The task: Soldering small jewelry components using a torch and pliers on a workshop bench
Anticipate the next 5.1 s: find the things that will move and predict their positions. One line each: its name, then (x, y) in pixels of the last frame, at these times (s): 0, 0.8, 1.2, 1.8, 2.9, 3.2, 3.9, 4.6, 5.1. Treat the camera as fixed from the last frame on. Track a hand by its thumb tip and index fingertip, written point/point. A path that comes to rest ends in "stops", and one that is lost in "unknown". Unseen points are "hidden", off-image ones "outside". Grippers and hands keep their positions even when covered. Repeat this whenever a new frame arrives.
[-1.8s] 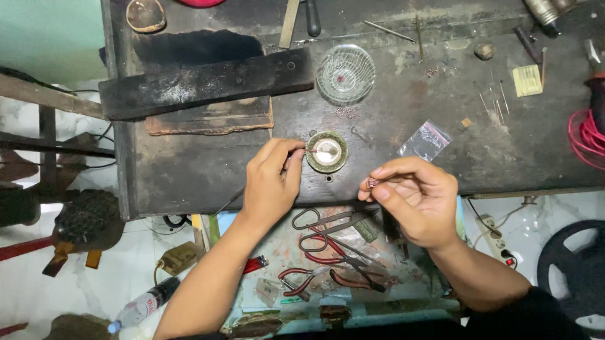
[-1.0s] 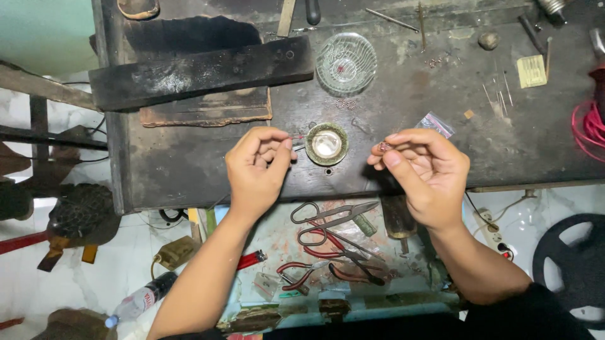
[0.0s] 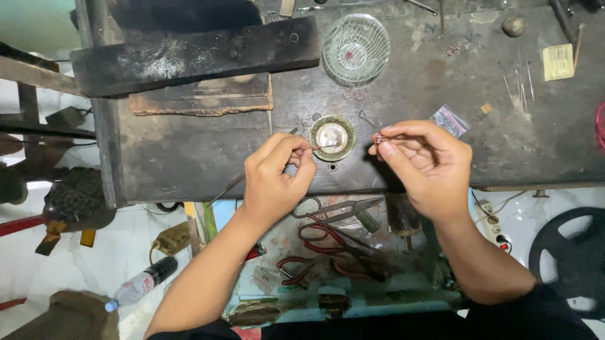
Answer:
small copper jewelry piece: (380, 139) (371, 144) (364, 170) (362, 175) (362, 175) (362, 173) (360, 172) (363, 169) (377, 142)
thin red-tipped applicator stick: (323, 148) (319, 151) (332, 174) (334, 178) (334, 177) (335, 177) (335, 178) (321, 166) (324, 148)
left hand: (305, 151)/(309, 152) (304, 152)/(307, 155) (303, 177)/(305, 180) (309, 180)/(309, 182) (309, 179)/(309, 181) (308, 179)/(310, 181) (309, 180)/(311, 182) (293, 164)/(297, 166) (306, 151)/(308, 151)
right hand: (383, 145)/(386, 132) (373, 149)/(376, 138) (369, 174)/(371, 162) (366, 179)/(368, 170) (364, 178)/(367, 171) (362, 178)/(368, 172) (361, 177)/(367, 173) (365, 173)/(369, 168) (380, 152)/(383, 135)

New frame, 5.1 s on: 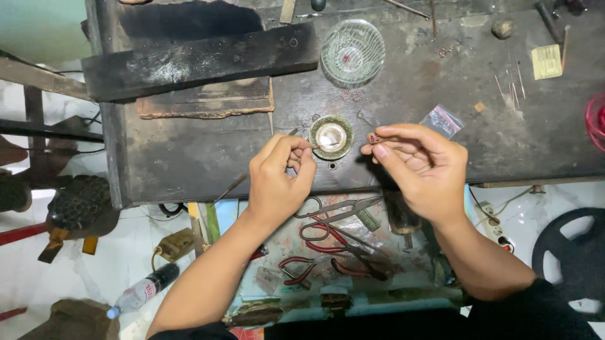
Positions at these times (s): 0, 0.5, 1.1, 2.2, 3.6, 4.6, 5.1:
small copper jewelry piece: (373, 139) (374, 138) (362, 158) (360, 164) stops
thin red-tipped applicator stick: (323, 146) (325, 148) (329, 162) (333, 167) (333, 168) (323, 160) (319, 147)
left hand: (305, 150)/(308, 150) (308, 152)/(310, 153) (301, 163)/(305, 163) (306, 170)/(310, 170) (306, 169)/(310, 171) (294, 162)/(298, 164) (306, 151)/(307, 141)
right hand: (377, 149)/(380, 132) (376, 145)/(379, 131) (364, 160)/(369, 151) (359, 166)/(362, 163) stops

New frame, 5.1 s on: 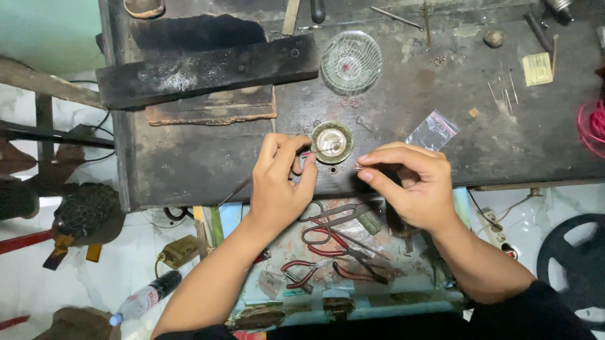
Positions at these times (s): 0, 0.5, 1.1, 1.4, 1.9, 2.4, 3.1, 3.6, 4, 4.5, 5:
small copper jewelry piece: (358, 167) (341, 174) (342, 175) (337, 173) hidden hidden hidden (241, 62) stops
left hand: (307, 154)/(308, 144) (328, 182)/(337, 169) (337, 185)/(341, 172) (335, 175)/(334, 166) (223, 58)/(217, 54) (241, 63)/(237, 61) (240, 67)/(237, 59) (370, 11)/outside (435, 24)/(440, 15) (437, 30)/(445, 24) (424, 40)/(427, 36)
right hand: (359, 169)/(363, 164) (346, 177)/(346, 178) (347, 179)/(350, 163) (349, 179)/(354, 158) (359, 167)/(368, 137) (357, 166)/(366, 134) (355, 167)/(362, 134) (334, 244)/(349, 199) (323, 265)/(339, 207) (318, 275)/(327, 211) (323, 240)/(349, 175)

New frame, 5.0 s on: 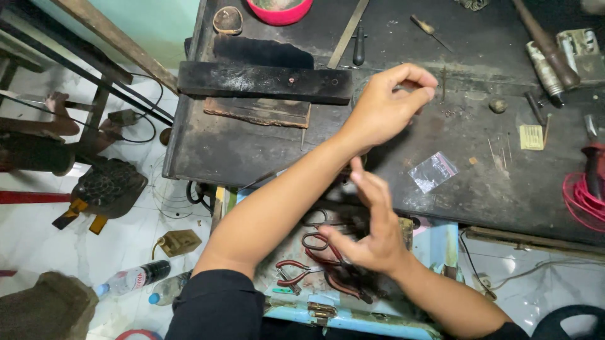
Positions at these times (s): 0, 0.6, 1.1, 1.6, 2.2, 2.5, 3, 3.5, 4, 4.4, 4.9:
light blue tool drawer: (334, 263) (330, 264) (329, 253) (324, 230) (333, 228) stops
metal gas soldering torch: hidden hidden hidden hidden hidden (64, 149) (190, 221) (238, 201) (332, 192) (337, 178) (328, 174)
red lighter: (250, 245) (250, 245) (250, 245) hidden hidden hidden hidden hidden (262, 203) (250, 215) (297, 145)
left hand: (432, 91)/(434, 89) (297, 326)/(308, 308) (282, 315)/(292, 298) (274, 239)/(247, 207) (170, 118)/(194, 118) (67, 153)/(78, 154) (196, 230)/(199, 224) (237, 221)/(250, 213) (267, 208)/(259, 200) (262, 209)/(259, 206) (302, 121)/(314, 144)
right hand: (323, 230)/(355, 176) (378, 187)/(386, 170) (375, 275)/(375, 265) (301, 247)/(302, 246) (296, 250)/(299, 246) (304, 252)/(304, 244) (220, 261)/(228, 246) (268, 238)/(259, 236) (323, 237)/(311, 233) (322, 248)/(342, 205) (312, 246)/(334, 201)

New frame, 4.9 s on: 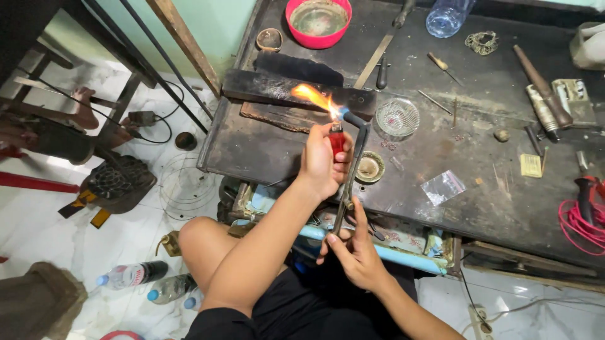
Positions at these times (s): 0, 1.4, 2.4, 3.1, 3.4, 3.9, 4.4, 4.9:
metal gas soldering torch: (353, 175) (307, 148) (303, 148) (290, 142) (292, 139) (291, 141) (288, 140) (300, 143)
left hand: (335, 126)/(344, 146) (295, 195)/(292, 175) (295, 196)/(290, 177) (286, 186)/(282, 168) (286, 185)/(282, 165) (286, 187)/(282, 167) (283, 185)/(279, 166) (293, 186)/(290, 165)
right hand: (332, 239)/(356, 199) (282, 259)/(284, 266) (320, 252)/(315, 237) (320, 256)/(321, 252) (321, 244)/(322, 242) (319, 244)/(314, 236) (317, 237)/(316, 229) (317, 236)/(317, 230)

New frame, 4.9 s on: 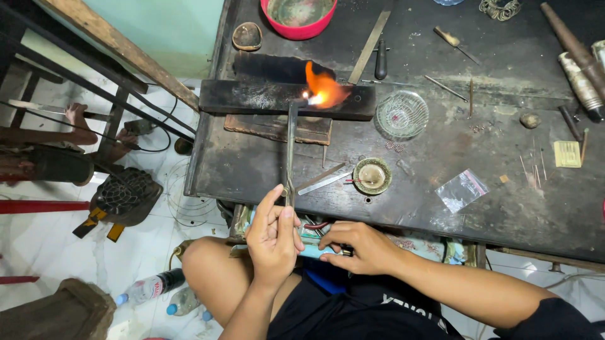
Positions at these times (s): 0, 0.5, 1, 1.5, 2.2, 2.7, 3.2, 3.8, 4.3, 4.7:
metal gas soldering torch: (290, 161) (282, 159) (291, 161) (285, 165) (303, 161) (288, 150) (303, 160) (303, 155) (298, 162) (285, 151)

